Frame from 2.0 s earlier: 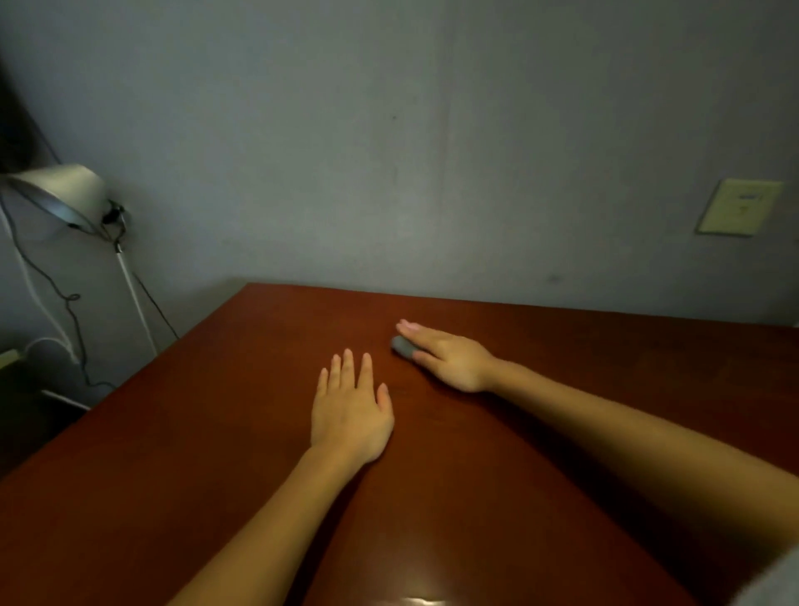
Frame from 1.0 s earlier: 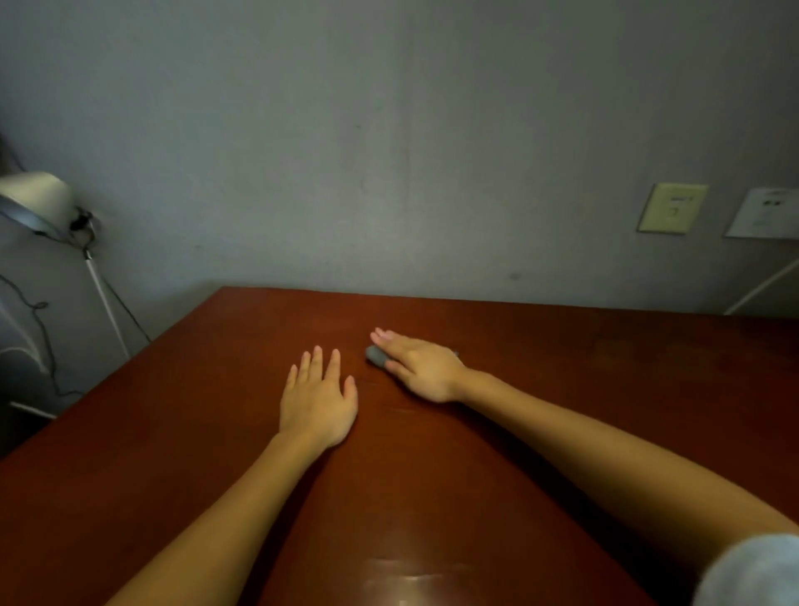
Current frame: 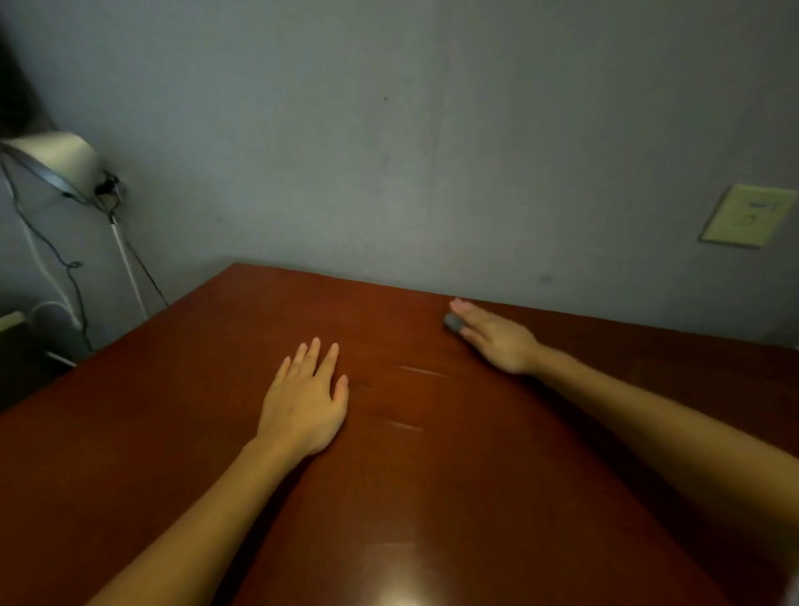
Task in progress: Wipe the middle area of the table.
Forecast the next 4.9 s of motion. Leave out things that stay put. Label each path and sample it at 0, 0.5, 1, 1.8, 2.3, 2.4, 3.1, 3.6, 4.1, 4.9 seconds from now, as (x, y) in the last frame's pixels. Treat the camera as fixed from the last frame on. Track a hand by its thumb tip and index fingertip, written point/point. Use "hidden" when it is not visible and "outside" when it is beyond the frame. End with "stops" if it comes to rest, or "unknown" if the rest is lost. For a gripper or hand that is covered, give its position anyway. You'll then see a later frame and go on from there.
small gray cleaning cloth: (453, 322) (501, 311) (515, 442) (470, 497) (417, 484) (361, 586) outside outside outside outside
left hand: (345, 367)/(334, 333) (346, 368)/(333, 335) (347, 370)/(333, 337) (348, 406)/(338, 366) (335, 494)/(329, 431) (331, 518)/(326, 450) (273, 594)/(305, 513) outside/(220, 539) outside/(218, 535) outside/(395, 564)
right hand: (460, 328)/(455, 301) (502, 315)/(509, 296) (526, 450)/(506, 400) (486, 509)/(460, 445) (424, 500)/(419, 437) outside/(360, 517) outside/(307, 557) outside outside outside

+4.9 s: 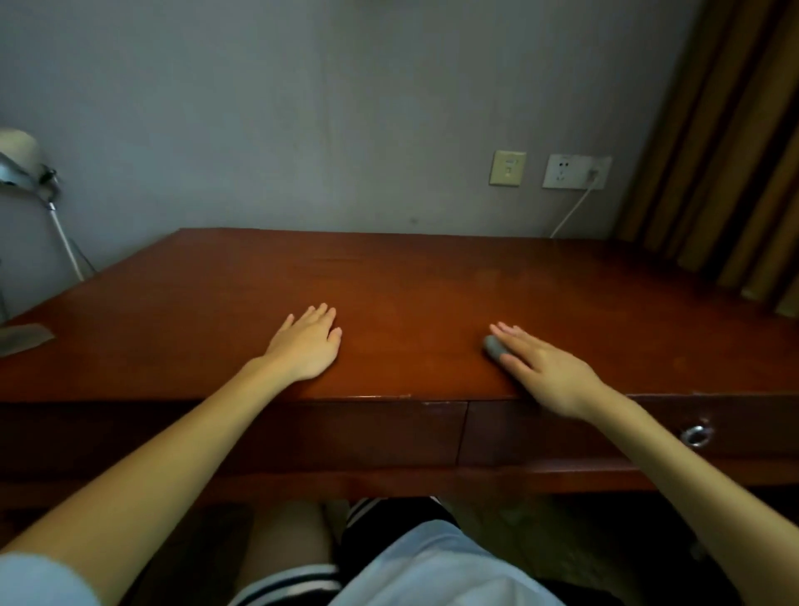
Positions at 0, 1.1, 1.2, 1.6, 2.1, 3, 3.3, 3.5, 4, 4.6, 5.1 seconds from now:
small gray cleaning cloth: (494, 347) (394, 311) (348, 340) (483, 327) (349, 341) (390, 333) (449, 278) (399, 270) (450, 274) (397, 277) (393, 247)
left hand: (339, 326)/(333, 305) (339, 323)/(334, 302) (336, 324)/(333, 302) (338, 324)/(334, 302) (335, 324)/(332, 301) (329, 301)/(332, 290) (346, 291)/(340, 272) (344, 280)/(337, 264) (365, 268)/(356, 254) stops
right hand: (494, 351)/(486, 320) (395, 317)/(399, 290) (352, 344)/(351, 309) (483, 336)/(477, 307) (355, 348)/(345, 315) (395, 336)/(380, 304) (447, 281)/(445, 262) (396, 272)/(400, 254) (446, 275)/(443, 259) (400, 276)/(391, 260) (394, 247)/(397, 237)

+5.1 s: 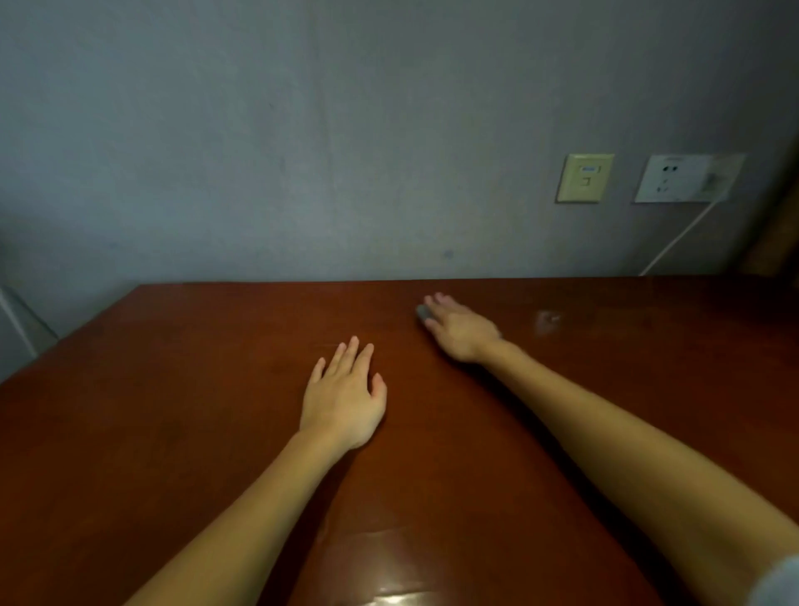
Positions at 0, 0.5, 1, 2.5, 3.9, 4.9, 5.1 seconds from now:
small gray cleaning cloth: (423, 312) (503, 308) (388, 307) (555, 286) (467, 310) (437, 344) (525, 363)
left hand: (380, 367)/(370, 333) (381, 367)/(370, 332) (381, 366)/(370, 332) (440, 346)/(427, 315) (439, 349)/(424, 320) stops
right hand: (426, 316)/(429, 294) (501, 309)/(505, 292) (396, 310)/(394, 287) (555, 285)/(561, 280) (473, 313)/(470, 291) (447, 350)/(443, 318) (534, 367)/(521, 333)

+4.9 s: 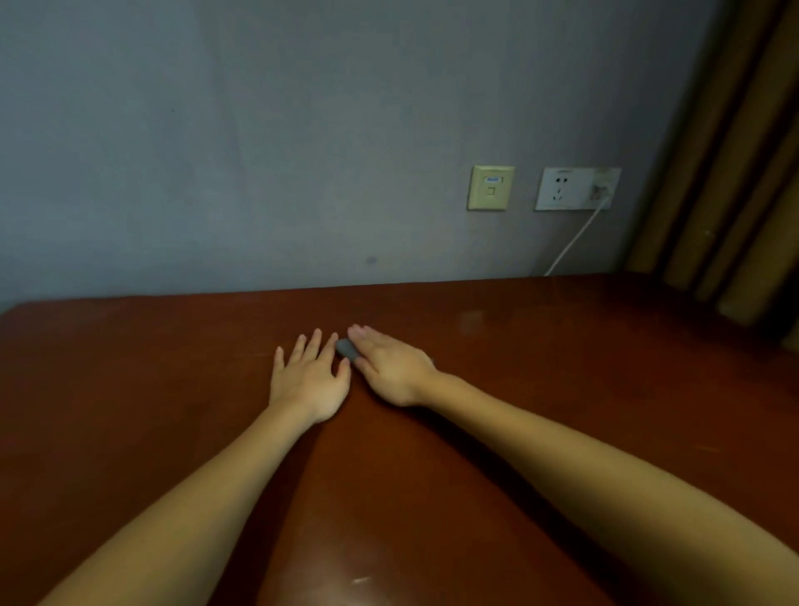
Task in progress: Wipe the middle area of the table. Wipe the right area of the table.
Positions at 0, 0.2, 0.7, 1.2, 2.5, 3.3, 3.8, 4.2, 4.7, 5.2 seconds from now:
small gray cleaning cloth: (347, 349) (427, 361) (438, 308) (481, 369) (496, 374) (569, 421) outside (515, 476) outside (581, 600)
left hand: (347, 355)/(334, 328) (350, 356)/(335, 328) (346, 352)/(335, 326) (338, 356)/(331, 330) (328, 453)/(322, 406) (318, 505)/(315, 445) (318, 504)/(312, 446) (318, 501)/(313, 444) (318, 500)/(310, 444) (538, 545)/(518, 469)
right hand: (355, 353)/(353, 323) (434, 364)/(425, 333) (439, 311)/(450, 297) (491, 375)/(481, 342) (499, 386)/(510, 356) (574, 445)/(580, 415) outside/(502, 601) (520, 494)/(527, 433) outside/(688, 579) outside/(587, 528)

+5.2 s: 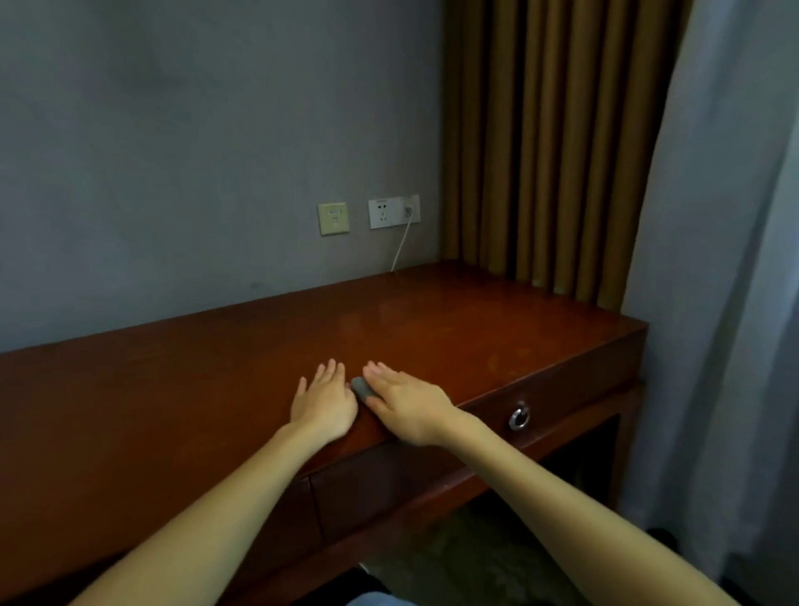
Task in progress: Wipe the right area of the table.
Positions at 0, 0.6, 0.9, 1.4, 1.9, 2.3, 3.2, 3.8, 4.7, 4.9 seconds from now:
small gray cleaning cloth: (362, 389) (484, 332) (401, 386) (559, 319) (492, 365) (601, 305) (580, 312) (385, 388) (348, 371) (417, 400)
left hand: (347, 380)/(339, 355) (349, 378)/(343, 357) (348, 379)/(343, 359) (347, 379)/(343, 357) (347, 379)/(343, 357) (348, 379)/(343, 357) (347, 380)/(342, 359) (347, 380)/(343, 358) (343, 380)/(325, 362) (339, 383)/(325, 362)
right hand: (368, 392)/(366, 360) (486, 337)/(492, 324) (408, 390)/(402, 359) (564, 321)/(567, 312) (501, 369)/(490, 340) (604, 312)/(611, 309) (579, 312)/(586, 310) (399, 386)/(380, 360) (357, 369)/(345, 348) (430, 397)/(403, 369)

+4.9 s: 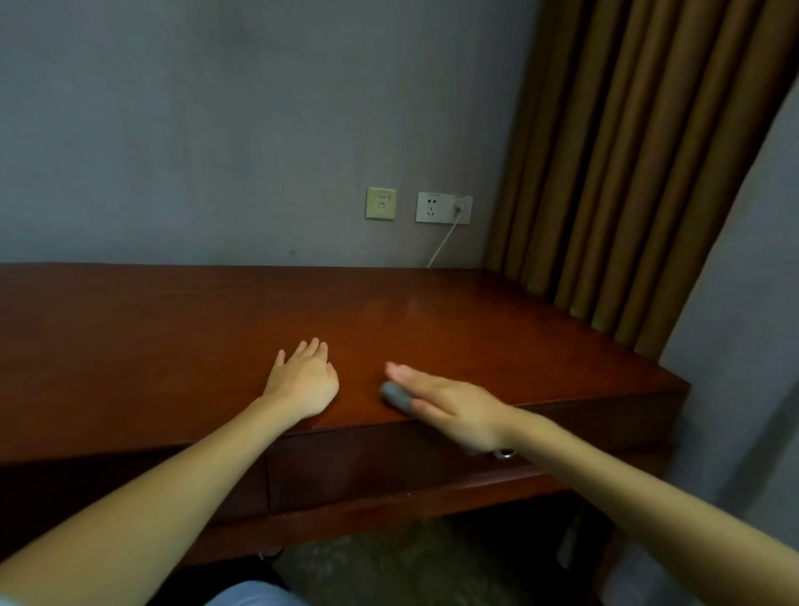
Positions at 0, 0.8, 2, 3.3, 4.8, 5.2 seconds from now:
small gray cleaning cloth: (397, 396) (353, 392) (619, 354) (506, 300) (456, 304) (513, 283)
left hand: (328, 359)/(323, 336) (326, 359)/(322, 336) (361, 323)/(349, 303) (362, 301)/(353, 287) (353, 292)/(350, 279) (351, 284)/(347, 271)
right hand: (410, 396)/(392, 361) (360, 398)/(357, 362) (611, 356)/(629, 347) (502, 300)/(511, 304) (454, 301)/(460, 293) (508, 277)/(517, 286)

